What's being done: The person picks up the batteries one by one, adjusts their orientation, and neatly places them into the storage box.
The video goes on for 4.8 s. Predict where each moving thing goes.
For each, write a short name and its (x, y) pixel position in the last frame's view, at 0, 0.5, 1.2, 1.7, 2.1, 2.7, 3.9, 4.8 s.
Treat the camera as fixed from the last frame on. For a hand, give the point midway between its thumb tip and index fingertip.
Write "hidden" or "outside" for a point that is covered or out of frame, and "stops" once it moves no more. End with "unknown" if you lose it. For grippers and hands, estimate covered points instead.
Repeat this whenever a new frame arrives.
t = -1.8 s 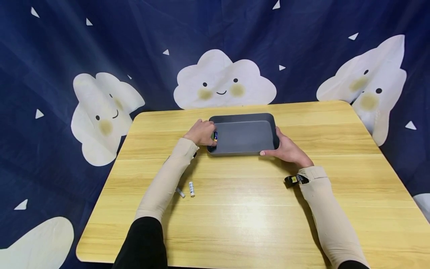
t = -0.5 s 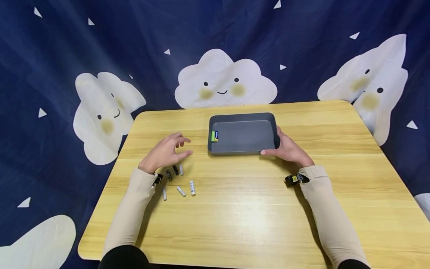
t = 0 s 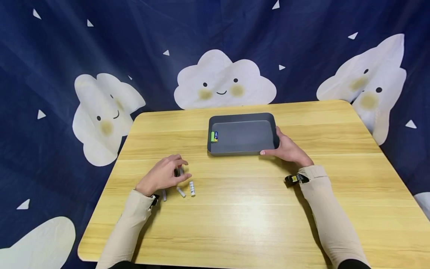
white battery with printed label: (192, 189) (192, 189) (193, 187) (194, 173) (197, 160) (201, 145) (218, 132) (219, 136)
left hand: (188, 171) (190, 188) (191, 190) (192, 176) (195, 162) (199, 147) (216, 133) (217, 139)

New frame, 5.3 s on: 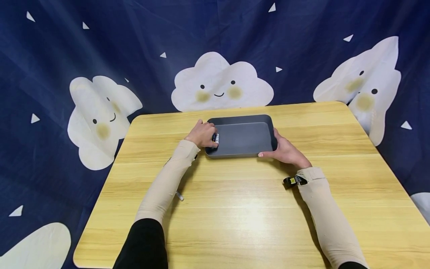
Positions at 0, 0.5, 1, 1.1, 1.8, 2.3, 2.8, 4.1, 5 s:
slim black battery: (173, 174) (173, 174) (173, 174) (173, 174) (173, 174) (173, 174) (172, 173) (203, 135) (220, 136)
left hand: (215, 140) (215, 140) (214, 132) (209, 131) (177, 157) (171, 175) (172, 178) (202, 137) (218, 138)

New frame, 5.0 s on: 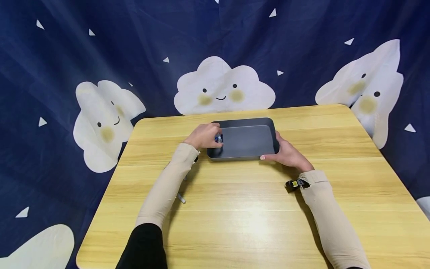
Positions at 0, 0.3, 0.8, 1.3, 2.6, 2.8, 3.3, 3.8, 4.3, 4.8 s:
slim pale gray battery: (183, 176) (183, 176) (183, 176) (183, 176) (183, 176) (183, 176) (183, 176) (183, 176) (185, 175) (189, 166)
left hand: (220, 141) (222, 142) (221, 143) (222, 142) (201, 139) (193, 148) (185, 168) (184, 177) (184, 177) (188, 168)

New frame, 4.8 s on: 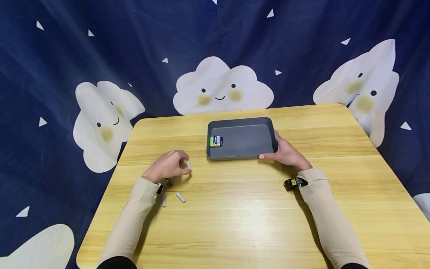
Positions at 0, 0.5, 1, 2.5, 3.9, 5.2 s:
slim pale gray battery: (189, 165) (197, 152) (207, 141) (224, 139) stops
left hand: (187, 167) (195, 155) (206, 143) (224, 140) (223, 142) (192, 137)

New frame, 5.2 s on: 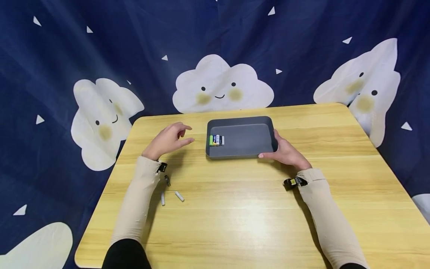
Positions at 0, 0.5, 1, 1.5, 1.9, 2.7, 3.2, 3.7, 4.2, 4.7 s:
black battery with green marking: (167, 180) (167, 180) (167, 180) (167, 179) (168, 179) (179, 165) (191, 153) (201, 143) (209, 136) (217, 135)
left hand: (191, 136) (175, 154) (167, 178) (167, 184) (167, 184) (179, 170) (191, 156) (200, 147) (210, 140) (216, 137)

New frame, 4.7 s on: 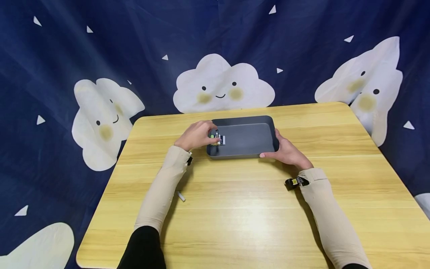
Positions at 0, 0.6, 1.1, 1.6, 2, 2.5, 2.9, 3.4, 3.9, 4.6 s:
black battery with green marking: (218, 134) (226, 137) stops
left hand: (217, 136) (226, 140) (226, 142) (227, 142) (227, 141) (220, 133) (203, 133) (188, 147) (183, 173) (180, 196)

